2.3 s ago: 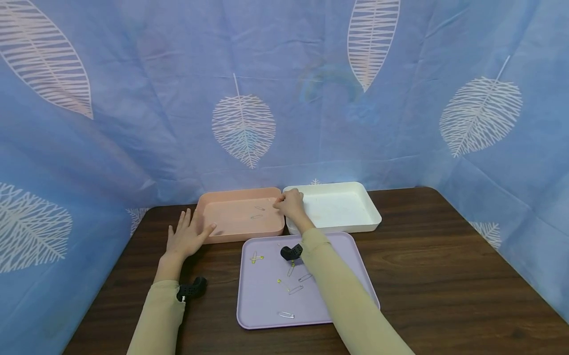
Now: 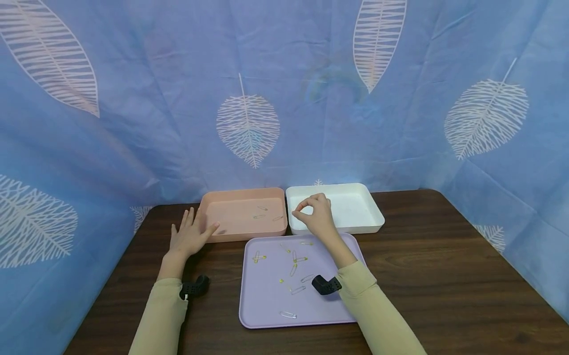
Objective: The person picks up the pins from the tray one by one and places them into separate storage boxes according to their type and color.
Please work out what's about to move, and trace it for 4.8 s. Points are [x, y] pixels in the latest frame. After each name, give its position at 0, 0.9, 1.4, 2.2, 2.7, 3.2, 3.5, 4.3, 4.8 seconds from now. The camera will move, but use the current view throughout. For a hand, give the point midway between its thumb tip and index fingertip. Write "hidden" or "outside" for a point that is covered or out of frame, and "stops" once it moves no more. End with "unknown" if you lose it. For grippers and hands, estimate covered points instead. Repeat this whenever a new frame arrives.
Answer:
right hand: [301, 212] [316, 229] [316, 241] [318, 271] [319, 276] [320, 276] [317, 274] [317, 270] [321, 274]

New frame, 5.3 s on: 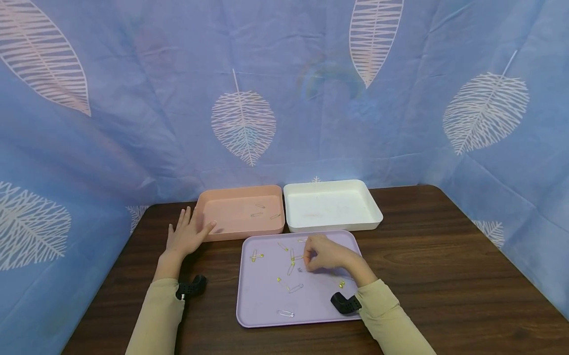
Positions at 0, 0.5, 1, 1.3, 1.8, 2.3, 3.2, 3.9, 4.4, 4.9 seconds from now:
silver safety pin: [303, 270] [292, 258] [279, 239] [273, 226] [269, 208] [268, 201] [274, 205] stops
right hand: [316, 268] [303, 256] [289, 238] [284, 227] [281, 208] [280, 202] [278, 193] [282, 195] [295, 199] [312, 206]

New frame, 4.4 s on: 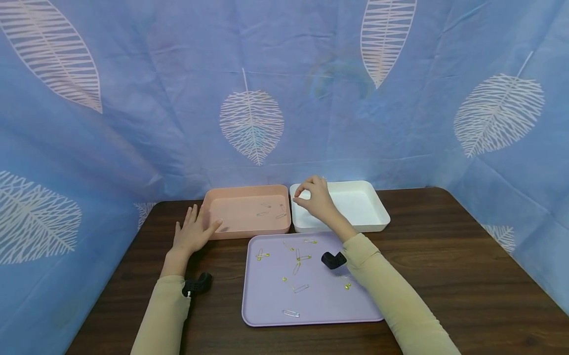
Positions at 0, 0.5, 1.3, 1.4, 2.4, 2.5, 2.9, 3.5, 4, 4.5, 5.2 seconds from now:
right hand: [302, 199] [319, 207] [353, 230] [356, 234] [368, 269] [368, 271] [366, 280] [367, 282] [367, 282] [369, 283] [367, 271]

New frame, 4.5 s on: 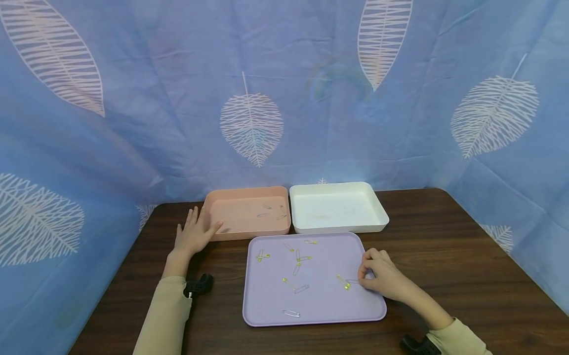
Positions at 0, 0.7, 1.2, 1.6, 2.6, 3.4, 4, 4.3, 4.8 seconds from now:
silver safety pin: [354, 281] [353, 271] [341, 255] [329, 243] [288, 216] [263, 207] [253, 202] [250, 201] hidden
right hand: [368, 283] [366, 270] [355, 257] [341, 245] [298, 216] [273, 207] [267, 202] [263, 201] [260, 201]

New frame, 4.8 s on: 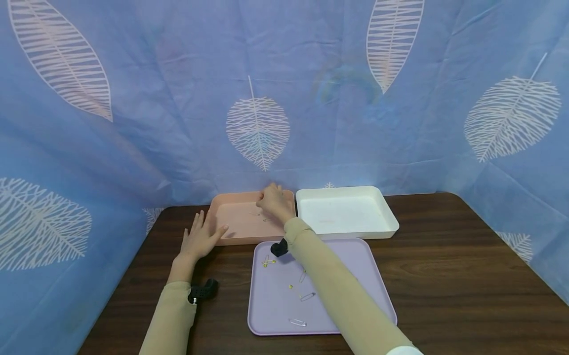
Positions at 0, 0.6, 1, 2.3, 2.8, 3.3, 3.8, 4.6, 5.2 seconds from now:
right hand: [266, 205] [266, 206] [269, 206] [308, 230] [318, 248] [322, 267] [317, 281] [321, 294] [323, 296]

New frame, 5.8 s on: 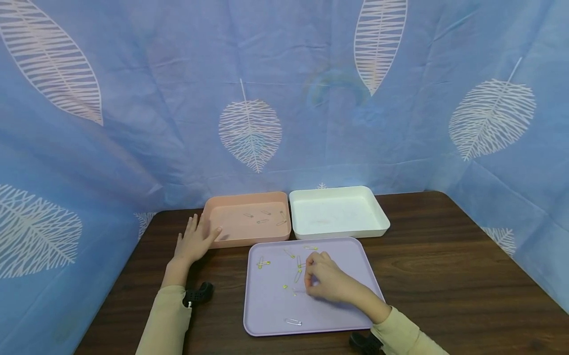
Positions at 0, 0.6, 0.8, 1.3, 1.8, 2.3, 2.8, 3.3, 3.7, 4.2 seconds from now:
silver safety pin: [300, 292] [291, 276] [286, 269] [277, 254] [268, 237] [260, 224] [251, 217] [245, 217] [244, 218] [247, 235]
right hand: [317, 291] [305, 274] [300, 269] [290, 253] [281, 237] [272, 223] [263, 217] [259, 218] stops

